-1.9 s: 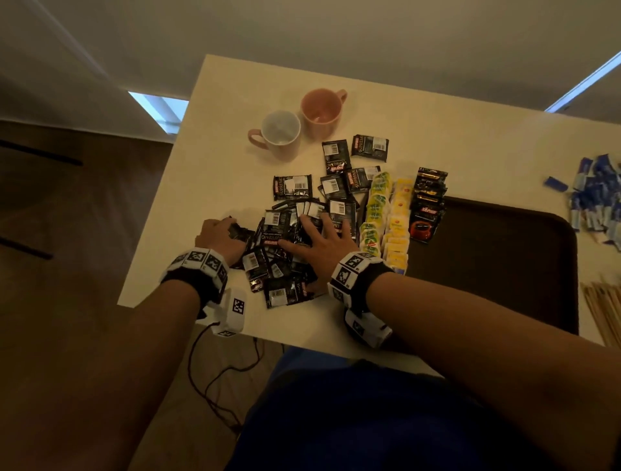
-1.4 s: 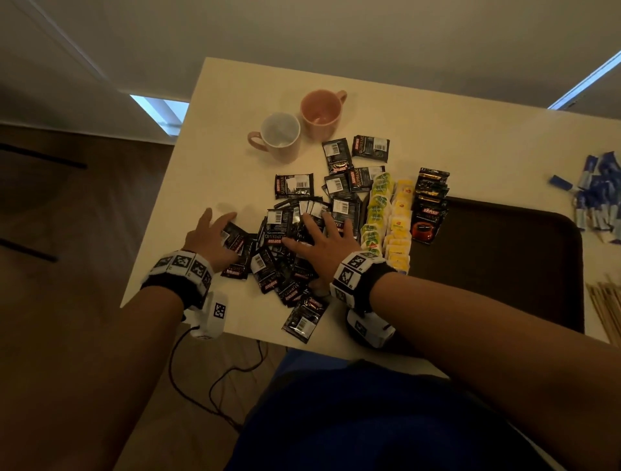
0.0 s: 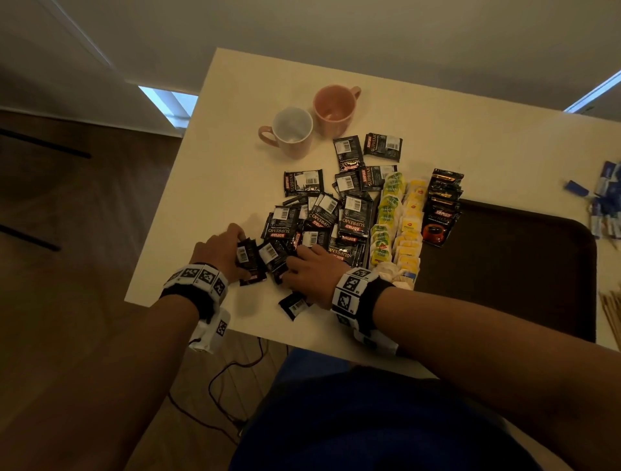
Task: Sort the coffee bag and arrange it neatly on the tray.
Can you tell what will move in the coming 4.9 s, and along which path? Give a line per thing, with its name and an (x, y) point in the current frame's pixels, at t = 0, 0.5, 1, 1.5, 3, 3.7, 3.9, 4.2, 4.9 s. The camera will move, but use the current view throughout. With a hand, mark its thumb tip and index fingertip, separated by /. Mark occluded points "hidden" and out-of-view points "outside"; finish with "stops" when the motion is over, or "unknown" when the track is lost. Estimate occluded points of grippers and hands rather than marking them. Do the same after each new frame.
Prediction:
bunch of black coffee sachets: (249, 260) (245, 248) (320, 215) (360, 219) (360, 226) (371, 230) (370, 233) (373, 228) (374, 217)
small bunch of black coffee sachets: hidden hidden hidden hidden hidden (286, 222) (287, 221) (288, 218) (291, 187)
left hand: (247, 278)/(241, 243) (251, 260)/(238, 242) (324, 244)/(321, 210) (331, 202)/(334, 198) (353, 218)/(352, 194) (298, 224)/(263, 216) (304, 238)/(263, 217) (306, 237)/(281, 230) (294, 215)/(296, 195)
right hand: (304, 295)/(282, 275) (295, 267)/(300, 259) (327, 209)/(326, 216) (357, 221)/(360, 218) (366, 205)/(357, 206) (373, 224)/(374, 217) (372, 227)/(372, 220) (376, 222)/(376, 216) (376, 209)/(378, 203)

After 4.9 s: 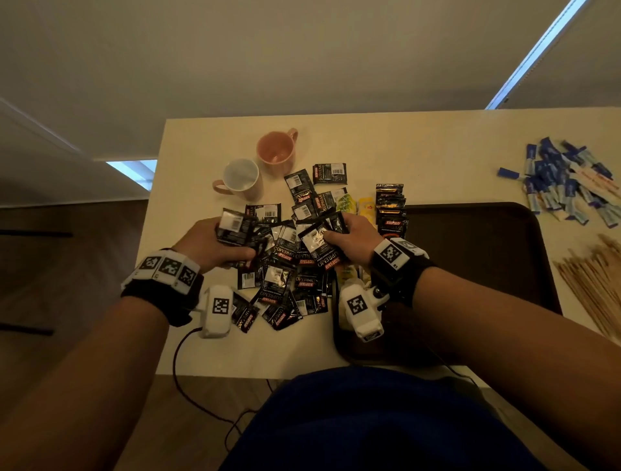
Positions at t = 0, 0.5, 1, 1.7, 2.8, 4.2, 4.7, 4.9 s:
bunch of black coffee sachets: (323, 241) (343, 237) (355, 224) (347, 219) (339, 209) (339, 225) (336, 227) (334, 226)
small bunch of black coffee sachets: (241, 231) (316, 224) (323, 203) (317, 198) hidden hidden hidden hidden
left hand: (250, 255)/(247, 237) (329, 252)/(315, 214) (331, 213)/(324, 192) (319, 188)/(317, 188) (333, 197)/(332, 199) (350, 214)/(353, 214) (351, 224)/(358, 217) (344, 217)/(351, 211)
right hand: (322, 233)/(324, 227) (339, 227)/(332, 225) (346, 226)/(346, 210) (340, 225)/(343, 210) (353, 192)/(344, 194) (368, 198)/(367, 203) (365, 192)/(358, 192) (357, 189)/(352, 175)

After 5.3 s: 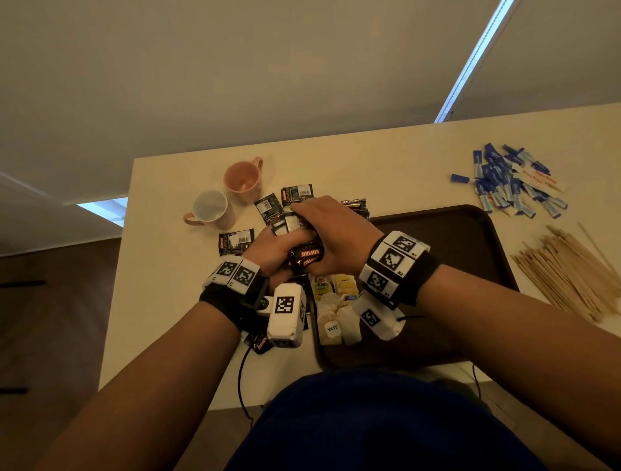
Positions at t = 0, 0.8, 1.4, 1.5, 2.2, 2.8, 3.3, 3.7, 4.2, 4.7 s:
bunch of black coffee sachets: (299, 243) (302, 249) (328, 252) (335, 252) (332, 253) (318, 257) (324, 256) (338, 261) (324, 260) (321, 260)
black coffee sachet: hidden hidden hidden (348, 255) (368, 257) (360, 254) (362, 254) (362, 254) (362, 254) hidden
black coffee sachet: hidden hidden hidden hidden hidden hidden hidden (344, 254) (377, 236) (368, 257)
left hand: (317, 234)/(319, 224) (316, 241)/(318, 230) (339, 243)/(343, 233) (346, 235)/(350, 232) (346, 233)/(337, 238) (328, 242)/(324, 244) (339, 243)/(330, 244) (352, 238)/(348, 249) (335, 234)/(334, 246) (334, 241)/(335, 247)
right hand: (302, 268)/(293, 207) (301, 277)/(292, 210) (352, 266)/(335, 222) (366, 270)/(344, 229) (377, 253)/(381, 259) (363, 247)/(371, 259) (374, 237)/(373, 230) (364, 262)/(355, 248) (393, 239)/(388, 234) (378, 259)/(381, 264)

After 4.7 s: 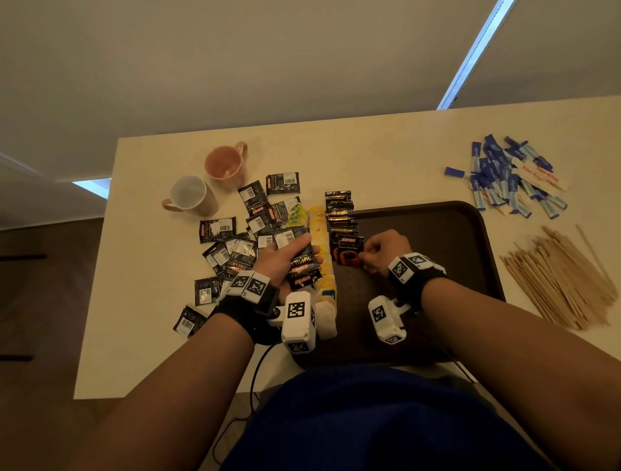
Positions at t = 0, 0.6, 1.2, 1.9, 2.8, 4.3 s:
black coffee sachet: hidden hidden hidden (311, 248) (358, 249) (344, 263)
left hand: (310, 236)/(313, 242) (309, 237)/(308, 241) (315, 235)/(313, 249) (303, 244)/(305, 248) (303, 246)/(313, 251) (303, 250)/(312, 254)
right hand: (360, 255)/(363, 260) (354, 251)/(358, 259) (327, 246)/(319, 234) (333, 267)/(314, 245) (369, 244)/(365, 242) (353, 255)/(355, 258)

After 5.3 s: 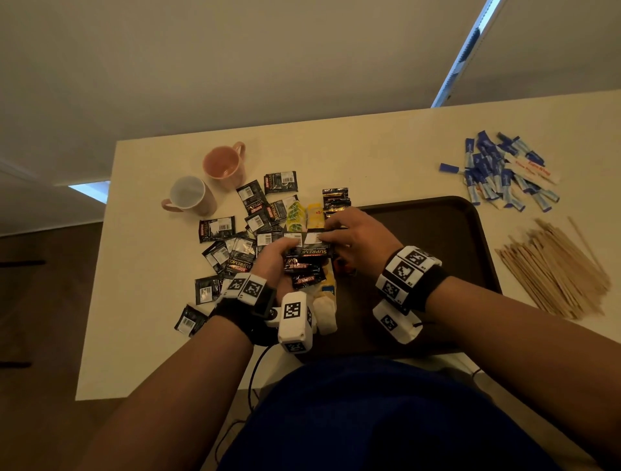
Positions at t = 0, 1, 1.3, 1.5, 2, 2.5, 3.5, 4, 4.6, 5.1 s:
black coffee sachet: (314, 245) (347, 262) (343, 261) (344, 262) (345, 263) hidden hidden hidden hidden hidden
black coffee sachet: hidden hidden hidden hidden hidden (308, 245) (354, 271) (346, 269) stops
left hand: (299, 240)/(313, 249) (297, 248)/(299, 236) (297, 248)/(297, 237) (295, 249)/(294, 238) (304, 249)/(295, 239) (299, 239)/(305, 244) (288, 257)/(293, 241) (289, 258)/(293, 243) (302, 256)/(298, 241) (309, 254)/(305, 243)
right hand: (332, 249)/(322, 238) (351, 266)/(364, 273) (345, 264)/(361, 271) (349, 261)/(359, 267) (361, 248)/(358, 241) (324, 258)/(316, 250) (363, 266)/(364, 268) (355, 262)/(361, 268) (350, 245)/(350, 238) (329, 270)/(319, 259)

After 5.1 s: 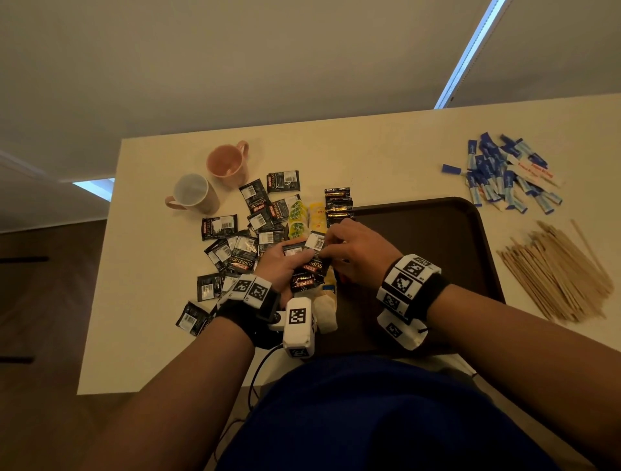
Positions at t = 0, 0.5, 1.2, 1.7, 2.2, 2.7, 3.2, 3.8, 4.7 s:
black coffee sachet: (315, 249) (337, 237) (351, 277) (350, 278) (349, 283) hidden hidden hidden hidden
black coffee sachet: hidden (301, 264) (302, 263) (309, 263) (320, 259) (359, 277) (354, 290) (350, 292) (350, 292)
left hand: (311, 252)/(307, 242) (296, 247)/(308, 244) (299, 262)/(300, 247) (304, 260)/(306, 249) (316, 253)/(315, 245) (296, 254)/(301, 257) (242, 275)/(247, 276) (265, 297)/(253, 251) (270, 281)/(280, 246)
right hand: (330, 268)/(321, 257) (351, 241)/(345, 232) (358, 275)/(367, 277) (360, 276)/(367, 278) (338, 259)/(324, 243) (373, 275)/(373, 277) (363, 285)/(367, 288) (361, 279)/(369, 285) (343, 271)/(350, 275)

